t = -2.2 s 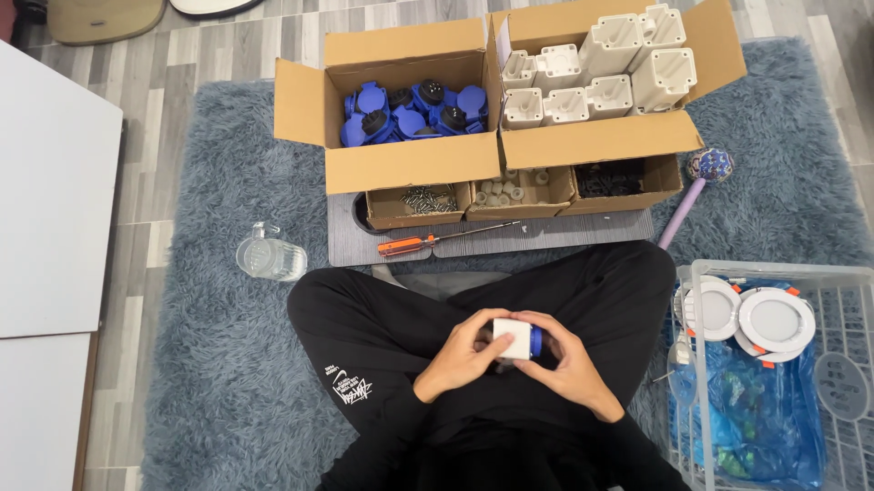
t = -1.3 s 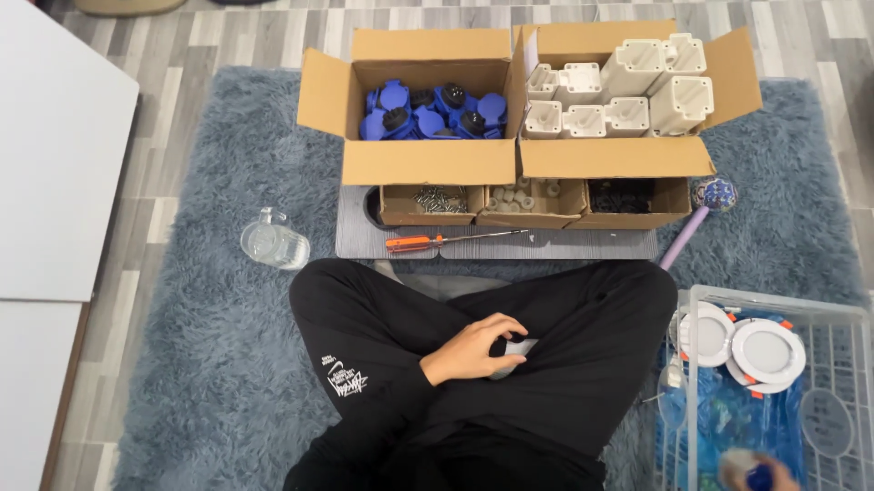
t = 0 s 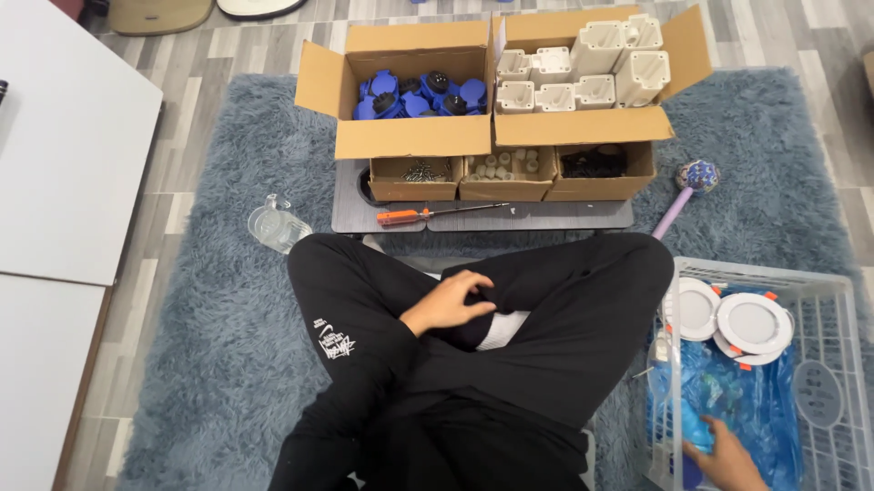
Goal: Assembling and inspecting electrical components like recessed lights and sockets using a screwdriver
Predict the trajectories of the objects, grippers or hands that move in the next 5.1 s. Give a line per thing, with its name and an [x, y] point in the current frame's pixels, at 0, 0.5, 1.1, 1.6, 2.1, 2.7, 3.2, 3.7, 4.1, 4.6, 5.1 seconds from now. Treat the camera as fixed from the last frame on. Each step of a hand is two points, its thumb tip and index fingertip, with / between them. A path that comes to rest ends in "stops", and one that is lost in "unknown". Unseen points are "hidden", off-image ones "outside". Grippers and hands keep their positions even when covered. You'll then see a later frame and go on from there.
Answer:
blue socket with black terminal core: [452, 105] [452, 105] [452, 105] [452, 105] [448, 114] [459, 151] [472, 199] [473, 275] [480, 262] [485, 246] [489, 238]
left hand: [489, 309]/[490, 287] [506, 259]/[491, 261] [511, 326]/[481, 319] [474, 319]/[477, 299] [458, 128]/[439, 115] [460, 134]/[442, 112] [493, 221]/[477, 185] [487, 299]/[490, 260] [486, 288]/[486, 246] [492, 268]/[487, 229] [493, 257]/[482, 224]
right hand: [681, 446]/[704, 421] [657, 372]/[664, 341] [710, 369]/[719, 351] [658, 321]/[696, 294] [625, 303]/[680, 288] [620, 301]/[674, 285] [604, 288]/[643, 267] [599, 182]/[600, 183] [580, 181]/[593, 201] [576, 203]/[583, 202] [603, 192]/[603, 184]

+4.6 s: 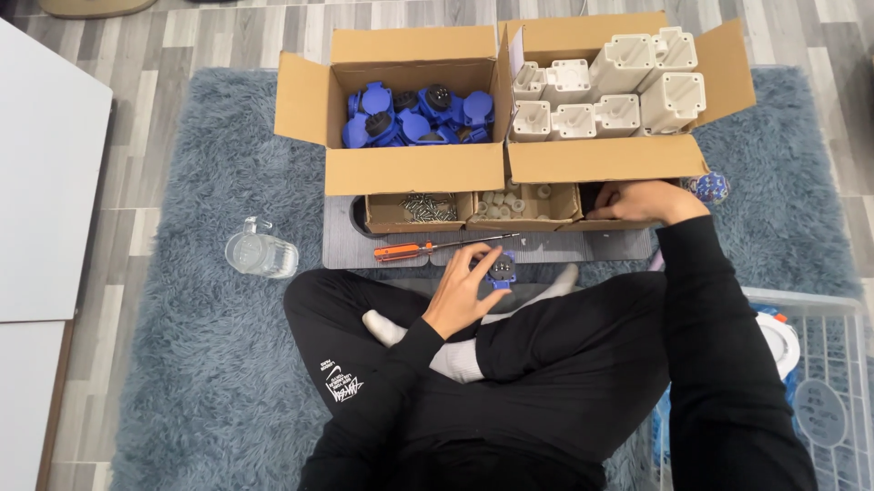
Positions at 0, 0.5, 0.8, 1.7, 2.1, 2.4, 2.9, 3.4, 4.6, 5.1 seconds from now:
thin black rubber gasket: hidden [615, 197] [643, 216] [512, 275] [511, 274] [509, 264] [508, 258] [508, 258] [504, 261] [502, 265]
left hand: [507, 291]/[501, 250] [508, 281]/[496, 246] [511, 288]/[497, 249] [502, 281]/[508, 274] [496, 276]/[503, 273] [494, 268]/[500, 266] [495, 265]/[499, 264] [498, 264]/[501, 262] [510, 283]/[493, 262] [510, 285]/[488, 252]
right hand: [594, 217]/[599, 211] [628, 209]/[627, 199] [650, 230]/[654, 220] [518, 289]/[519, 276] [519, 277]/[518, 275] [522, 267]/[522, 266] [520, 264]/[520, 261] [518, 264]/[517, 261] [518, 272]/[515, 270] [517, 275]/[514, 274]

